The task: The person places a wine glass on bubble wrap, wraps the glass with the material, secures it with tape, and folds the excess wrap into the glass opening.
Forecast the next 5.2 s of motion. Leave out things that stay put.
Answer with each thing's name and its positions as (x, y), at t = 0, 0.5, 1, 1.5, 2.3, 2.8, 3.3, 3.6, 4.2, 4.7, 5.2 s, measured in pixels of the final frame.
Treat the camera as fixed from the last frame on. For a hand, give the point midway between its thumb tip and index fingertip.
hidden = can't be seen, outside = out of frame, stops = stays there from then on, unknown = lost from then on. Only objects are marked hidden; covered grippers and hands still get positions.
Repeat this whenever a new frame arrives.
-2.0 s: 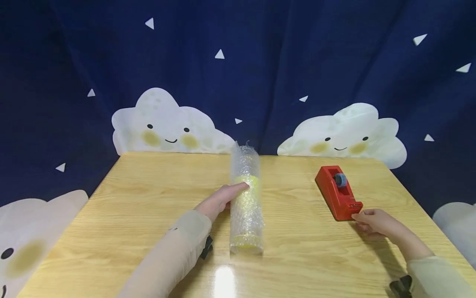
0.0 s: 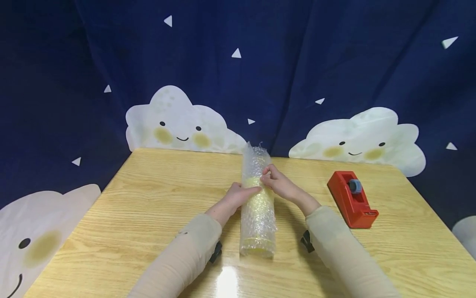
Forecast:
yellow glass in bubble wrap: (258, 203) (258, 203) (258, 202) (258, 203) (258, 203) (258, 203) (257, 203) (257, 203) (256, 203) (256, 200) (262, 188)
left hand: (254, 187) (254, 187) (254, 187) (251, 186) (249, 185) (248, 185) (247, 185) (248, 185) (249, 185) (257, 189) (256, 175)
right hand: (264, 177) (265, 179) (263, 181) (265, 181) (266, 182) (268, 182) (268, 183) (273, 192) (269, 194) (268, 190) (272, 180)

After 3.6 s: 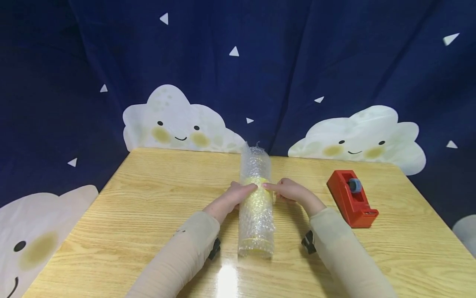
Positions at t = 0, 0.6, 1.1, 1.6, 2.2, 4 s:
yellow glass in bubble wrap: (256, 203) (255, 203) (255, 200) (261, 188) (266, 176) (267, 177)
left hand: (247, 185) (248, 186) (256, 189) (255, 175) (259, 170) (258, 163)
right hand: (272, 192) (268, 194) (267, 190) (271, 180) (277, 171) (274, 172)

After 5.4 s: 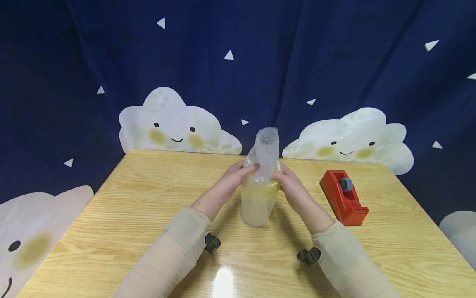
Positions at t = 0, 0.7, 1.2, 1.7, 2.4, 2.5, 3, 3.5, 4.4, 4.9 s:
yellow glass in bubble wrap: (260, 184) (259, 189) (259, 191) (260, 191) (258, 193) (258, 193) (258, 194) (258, 194) (259, 193) (262, 190)

